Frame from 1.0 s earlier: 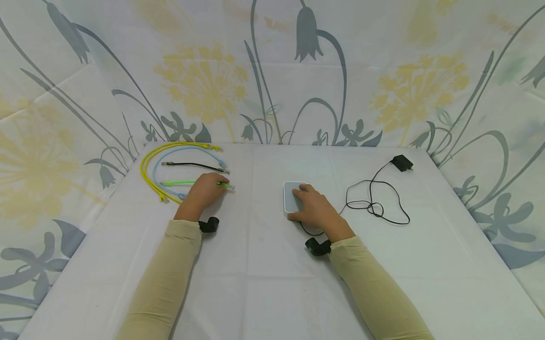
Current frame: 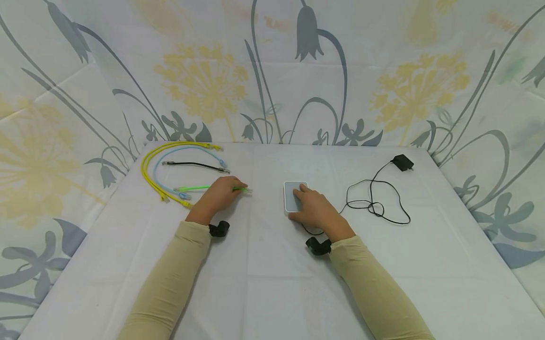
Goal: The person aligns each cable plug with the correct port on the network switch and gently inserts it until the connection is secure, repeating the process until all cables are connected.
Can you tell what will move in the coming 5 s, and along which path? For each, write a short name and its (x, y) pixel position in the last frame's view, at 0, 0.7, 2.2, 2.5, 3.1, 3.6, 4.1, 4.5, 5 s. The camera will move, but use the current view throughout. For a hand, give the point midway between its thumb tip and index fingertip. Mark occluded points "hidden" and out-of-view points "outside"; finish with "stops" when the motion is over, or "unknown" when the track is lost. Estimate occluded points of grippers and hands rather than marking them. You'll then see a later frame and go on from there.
green ethernet cable: (205, 188) (215, 194) (229, 206) stops
left hand: (248, 189) (258, 195) (274, 203) (275, 205) (278, 206) stops

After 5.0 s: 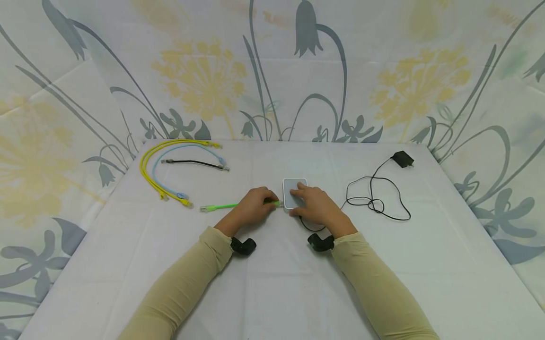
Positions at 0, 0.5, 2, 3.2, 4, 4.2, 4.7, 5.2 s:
green ethernet cable: (232, 206) (232, 206) (234, 206) (232, 207) (248, 204) stops
left hand: (280, 204) (280, 204) (282, 204) (280, 204) (263, 189) (258, 185) (247, 179) (240, 173)

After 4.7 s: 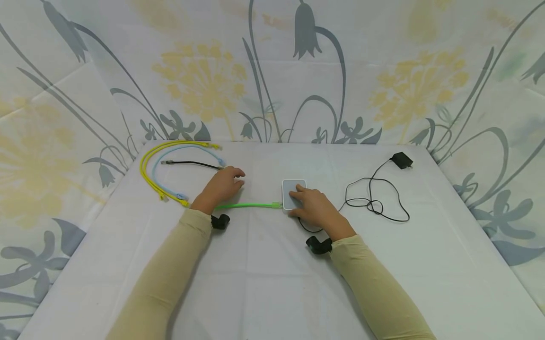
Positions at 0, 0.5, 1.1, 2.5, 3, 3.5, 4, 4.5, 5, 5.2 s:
black ethernet cable: (195, 162) (195, 162) (195, 163) (194, 166) (193, 166) (191, 171) (192, 175) (197, 178) (201, 182) (202, 183)
left hand: (247, 180) (239, 174) (232, 171) (224, 174) (226, 175) (226, 176) (229, 177) (234, 178) (238, 181) (240, 182)

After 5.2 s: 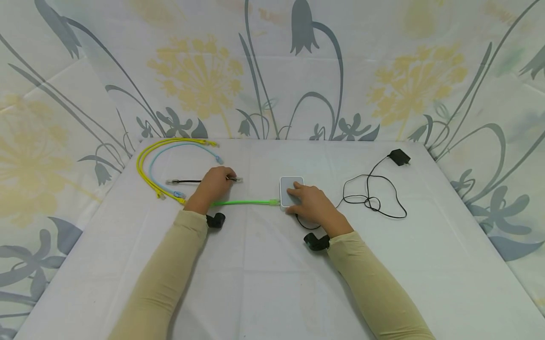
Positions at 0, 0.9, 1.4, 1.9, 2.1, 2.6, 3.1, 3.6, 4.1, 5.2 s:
black ethernet cable: (199, 181) (211, 186) (216, 188) (220, 190) (222, 191) (227, 193) (229, 194) stops
left hand: (237, 180) (250, 184) (255, 186) (260, 189) (262, 190) (266, 191) (270, 194) stops

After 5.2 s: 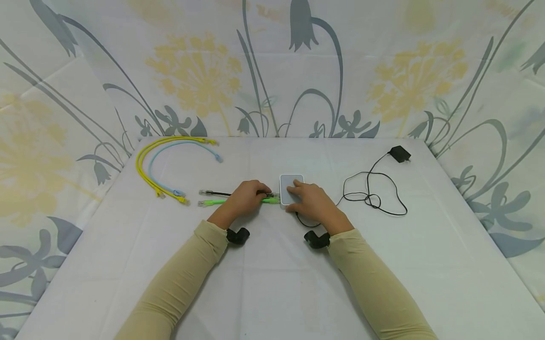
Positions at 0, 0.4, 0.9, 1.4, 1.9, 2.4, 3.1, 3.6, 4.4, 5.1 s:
black ethernet cable: (230, 195) (230, 195) (232, 194) (232, 194) (232, 195) (232, 195) (234, 195) (234, 196) (234, 195) (242, 196)

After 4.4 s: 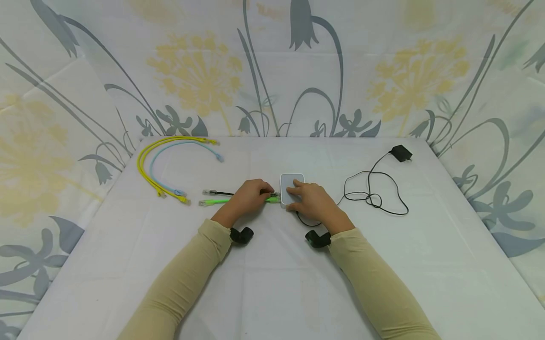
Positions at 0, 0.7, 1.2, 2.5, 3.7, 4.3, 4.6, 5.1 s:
left hand: (274, 193) (265, 188) (251, 181) (204, 174) (180, 190) (181, 191) (181, 192) (186, 188)

